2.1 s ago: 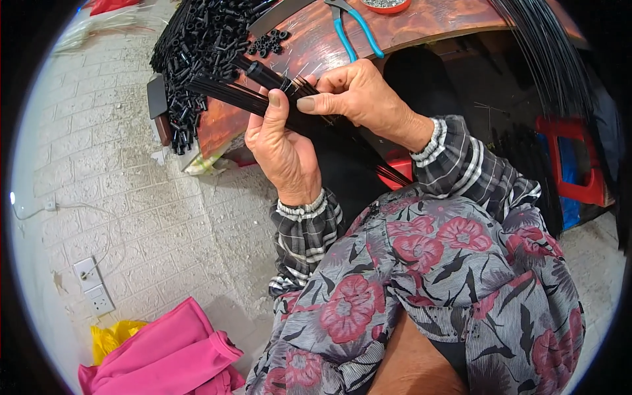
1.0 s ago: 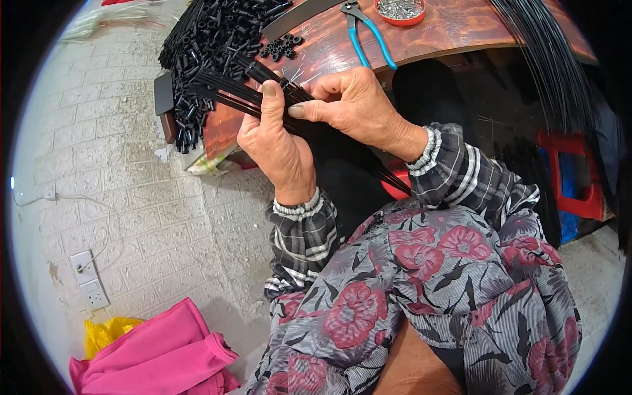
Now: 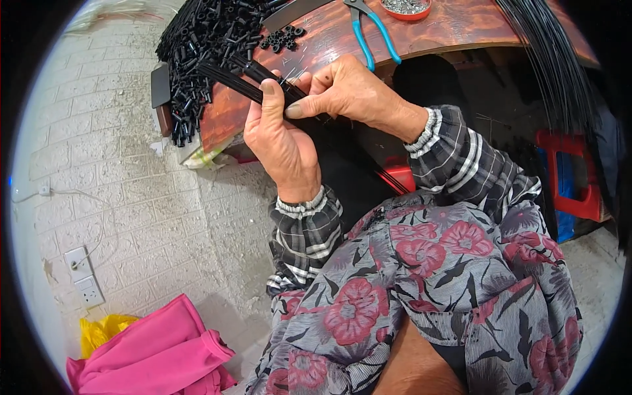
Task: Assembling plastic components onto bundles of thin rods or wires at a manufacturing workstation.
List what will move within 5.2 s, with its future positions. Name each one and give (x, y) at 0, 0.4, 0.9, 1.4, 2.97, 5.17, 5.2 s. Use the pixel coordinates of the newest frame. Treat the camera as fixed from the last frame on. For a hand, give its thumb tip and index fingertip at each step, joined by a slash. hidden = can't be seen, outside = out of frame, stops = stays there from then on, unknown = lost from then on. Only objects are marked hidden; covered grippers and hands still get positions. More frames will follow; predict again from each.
left hand: (273, 88)/(283, 82) (267, 93)/(281, 82) (261, 97)/(279, 82) (264, 93)/(279, 76) (266, 108)/(296, 88) (274, 116)/(295, 80) (275, 117)/(297, 79)
right hand: (300, 116)/(328, 115) (301, 114)/(324, 119) (301, 108)/(310, 106) (302, 106)/(328, 110) (311, 119)/(318, 96) (324, 109)/(323, 100) (323, 105)/(322, 95)

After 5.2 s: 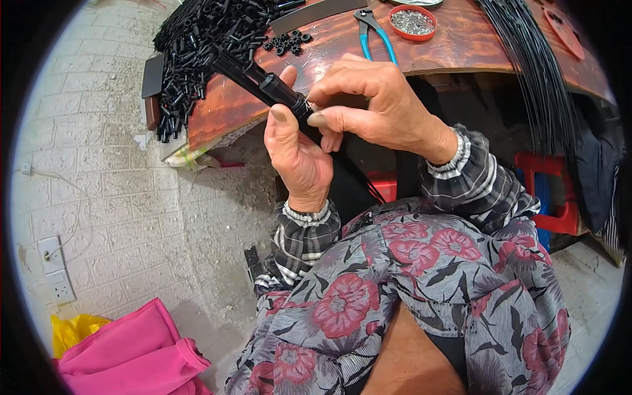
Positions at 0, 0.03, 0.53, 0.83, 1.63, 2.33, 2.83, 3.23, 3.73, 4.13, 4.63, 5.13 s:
bundle of black rods with plastic fittings: (299, 114) (300, 113) (303, 112) (299, 110) (279, 130) (292, 119) (298, 109) (314, 106) (325, 110) (337, 119) stops
blue-handled pliers: (373, 35) (373, 35) (373, 35) (373, 35) (369, 47) (357, 111) (350, 94) (371, 84) (382, 89) (409, 118) stops
left hand: (277, 115)/(300, 82) (277, 116)/(302, 81) (278, 109)/(305, 82) (277, 110)/(303, 80) (251, 135)/(278, 104) (263, 105)/(309, 90) (267, 99)/(323, 90) (277, 104)/(328, 83) (354, 123)/(347, 96) (378, 131)/(363, 103) (379, 132)/(364, 99) (384, 134)/(369, 101)
right hand: (328, 114)/(328, 105) (328, 110)/(328, 100) (326, 119)/(341, 132) (340, 110)/(332, 100) (394, 81)/(375, 59) (396, 133)/(363, 100) (391, 102)/(354, 69) (401, 76)/(387, 56) (429, 116)/(410, 82) (441, 180)/(442, 168) (434, 161)/(430, 137) (452, 148)/(452, 120)

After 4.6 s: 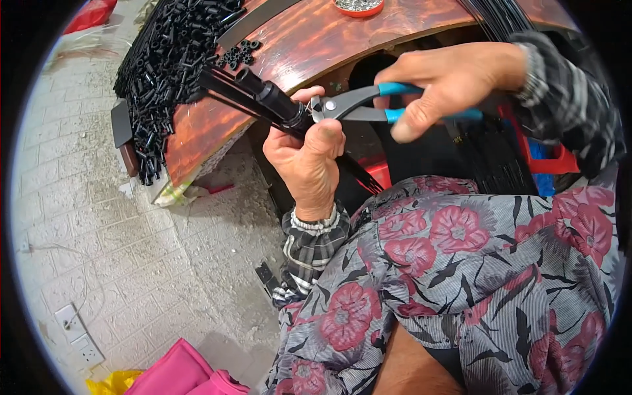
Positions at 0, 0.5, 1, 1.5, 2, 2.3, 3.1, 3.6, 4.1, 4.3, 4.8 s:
bundle of black rods with plastic fittings: (298, 124) (299, 122) (293, 121) (284, 125) (288, 131) (293, 125) (279, 125) (282, 127) (281, 127) (283, 123) (270, 130)
blue-handled pliers: (373, 103) (371, 99) (355, 91) (350, 104) (353, 102) (356, 89) (345, 86) (278, 78) (284, 53) (300, 52) (338, 80)
left hand: (344, 128)/(322, 96) (350, 129)/(327, 96) (248, 113)/(329, 91) (239, 125)/(317, 102) (242, 125)/(322, 103) (248, 115)/(330, 95) (242, 138)/(271, 87) (256, 133)/(287, 96) (257, 136)/(296, 98) (259, 129)/(302, 94) (252, 129)/(281, 98)
right hand: (413, 143)/(403, 117) (429, 123)/(422, 93) (414, 100)/(375, 69) (390, 107)/(395, 94) (402, 107)/(399, 93) (419, 80)/(415, 70) (378, 97)/(380, 87) (312, 131)/(293, 109) (306, 116)/(300, 118) (306, 112)/(296, 117) (368, 101)/(337, 73)

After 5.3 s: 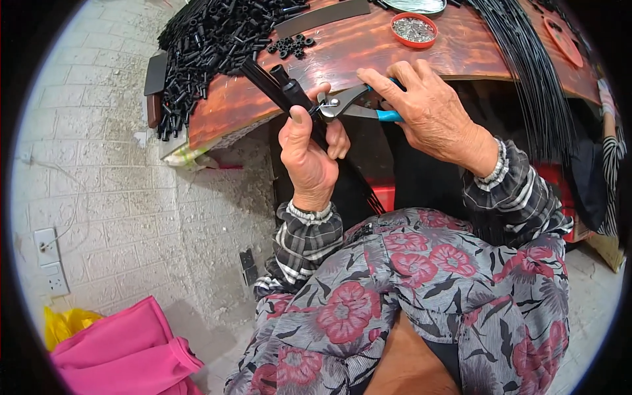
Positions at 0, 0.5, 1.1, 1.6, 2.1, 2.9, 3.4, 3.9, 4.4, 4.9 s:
bundle of black rods with plastic fittings: (313, 121) (312, 121) (331, 128) (344, 128) (347, 141) (345, 133) (352, 139) (327, 121) (324, 118) (316, 119)
blue-handled pliers: (369, 102) (366, 113) (406, 123) (422, 132) (426, 144) (430, 115) (422, 139) (389, 109) (385, 110) (400, 19)
left hand: (295, 114)/(334, 94) (299, 112)/(329, 98) (356, 132)/(344, 93) (376, 147)/(374, 109) (385, 159)/(365, 104) (383, 151)/(373, 110) (326, 138)/(377, 113) (285, 109)/(353, 99) (283, 109)/(350, 100) (278, 113)/(339, 96)
right hand: (411, 112)/(375, 75) (396, 132)/(388, 96) (455, 183)/(425, 159) (482, 192)/(440, 181) (458, 202)/(453, 197) (458, 144)/(448, 109) (478, 196)/(466, 182) (434, 133)/(409, 91) (416, 123)/(416, 105) (415, 59)/(422, 48)

